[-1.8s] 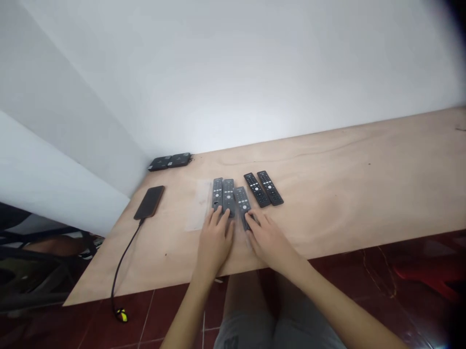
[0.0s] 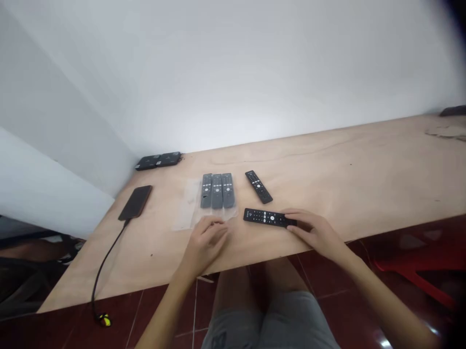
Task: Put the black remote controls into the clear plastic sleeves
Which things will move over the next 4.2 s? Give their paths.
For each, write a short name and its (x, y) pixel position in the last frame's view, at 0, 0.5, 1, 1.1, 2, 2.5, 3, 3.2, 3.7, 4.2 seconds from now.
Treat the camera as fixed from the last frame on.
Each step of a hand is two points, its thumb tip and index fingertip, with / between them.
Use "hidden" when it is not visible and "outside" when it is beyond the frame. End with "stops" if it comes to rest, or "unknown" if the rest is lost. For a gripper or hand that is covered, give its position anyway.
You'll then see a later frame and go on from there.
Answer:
black remote control: (269, 218) (241, 234) (239, 229) (239, 228) (242, 231) (243, 232) (243, 236) (242, 236) (248, 228) (259, 230)
clear plastic sleeve: (186, 204) (186, 204) (186, 204) (186, 204) (186, 204) (186, 204) (186, 204) (186, 204) (189, 206) (198, 214)
black battery cover: hidden hidden hidden hidden hidden (207, 235) (223, 242) (222, 242) hidden hidden
left hand: (225, 232)/(229, 228) (214, 249)/(221, 243) (220, 239)/(219, 232) (224, 235)/(221, 231) (227, 238)/(230, 224) (208, 243)/(208, 226) (231, 246)/(232, 235) (231, 244)/(233, 234) (179, 231)/(182, 231) (202, 240)/(202, 242)
right hand: (289, 226)/(283, 219) (266, 234)/(263, 233) (266, 224)/(256, 219) (264, 221)/(253, 215) (258, 235)/(251, 223) (259, 235)/(251, 224) (258, 241)/(249, 229) (258, 240)/(249, 228) (258, 233)/(254, 221) (268, 237)/(262, 224)

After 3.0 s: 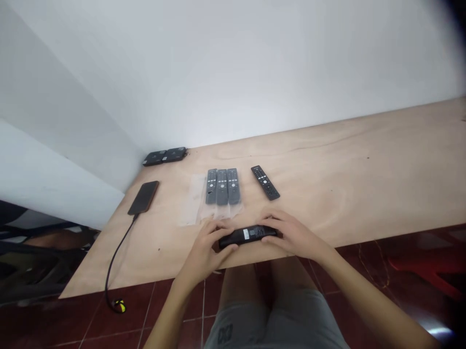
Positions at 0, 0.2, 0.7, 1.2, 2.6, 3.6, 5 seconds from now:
black remote control: (248, 234) (247, 233) (252, 225) (264, 227) (277, 227) (275, 232) (257, 235)
clear plastic sleeve: (191, 199) (191, 199) (193, 202) (201, 211) (205, 197) (216, 217) (217, 247)
left hand: (234, 244)/(236, 232) (234, 242)/(236, 231) (183, 227)/(187, 226) (206, 237)/(206, 239) (190, 219)/(193, 220) (248, 236)/(249, 235) (259, 244)/(261, 234)
right hand: (263, 239)/(254, 226) (263, 238)/(254, 226) (262, 230)/(259, 218) (273, 235)/(266, 221) (289, 237)/(282, 224) (287, 242)/(279, 227) (268, 247)/(258, 229)

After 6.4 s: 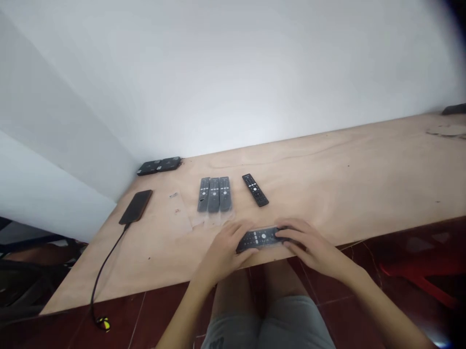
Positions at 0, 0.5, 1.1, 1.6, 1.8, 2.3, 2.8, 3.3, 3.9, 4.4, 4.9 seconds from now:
black remote control: (262, 238) (259, 222) (236, 190) stops
black remote control: (255, 190) (255, 190) (255, 190) (253, 189) (261, 195) (269, 234) (240, 234) (243, 236) (244, 236) (245, 238) (254, 236)
clear plastic sleeve: (264, 238) (260, 224) (237, 194) stops
black battery cover: hidden hidden hidden hidden hidden hidden hidden hidden (214, 234) (226, 246) hidden
left hand: (253, 245)/(254, 222) (222, 231)/(225, 220) (222, 232)/(224, 222) (215, 232)/(223, 226) (206, 233)/(215, 223) (224, 248)/(225, 229) (226, 233)/(229, 231) (230, 236)/(234, 227) (217, 241)/(220, 227) (234, 248)/(238, 232) (195, 234)/(197, 225)
right hand: (290, 243)/(277, 234) (270, 252)/(260, 236) (232, 213)/(228, 203) (251, 210)/(247, 198) (261, 208)/(258, 201) (282, 244)/(273, 239) (257, 235)/(246, 222) (259, 236)/(250, 223) (258, 238)/(250, 226) (257, 242)/(248, 229) (261, 230)/(253, 228)

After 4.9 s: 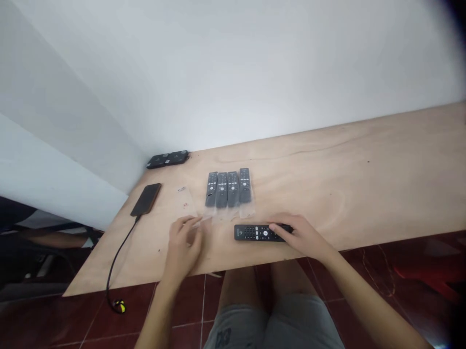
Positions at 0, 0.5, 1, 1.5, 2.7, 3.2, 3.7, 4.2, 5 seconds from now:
clear plastic sleeve: (187, 207) (205, 222) (205, 232) (206, 240) (205, 250) (207, 252) (207, 251) (210, 241) (209, 242)
left hand: (203, 228)/(205, 220) (218, 241)/(222, 242) (232, 244)/(239, 237) (233, 245)/(239, 229) (232, 245)/(238, 231) (240, 244)/(244, 225) (235, 241)/(240, 224) (244, 241)/(248, 224) (249, 241)/(254, 217)
right hand: (271, 228)/(262, 225) (269, 246)/(260, 228) (269, 241)/(261, 225) stops

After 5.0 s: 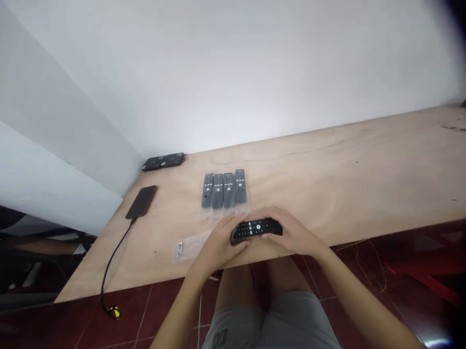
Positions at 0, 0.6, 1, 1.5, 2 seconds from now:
black remote control: (257, 228) (247, 229) stops
left hand: (243, 240)/(247, 217) (229, 240)/(232, 219) (229, 243)/(231, 218) (227, 245)/(229, 221) (222, 248)/(226, 225)
right hand: (261, 236)/(254, 221) (246, 239)/(232, 228) (240, 242)/(226, 236) (242, 242)/(225, 240) (239, 237)/(228, 223)

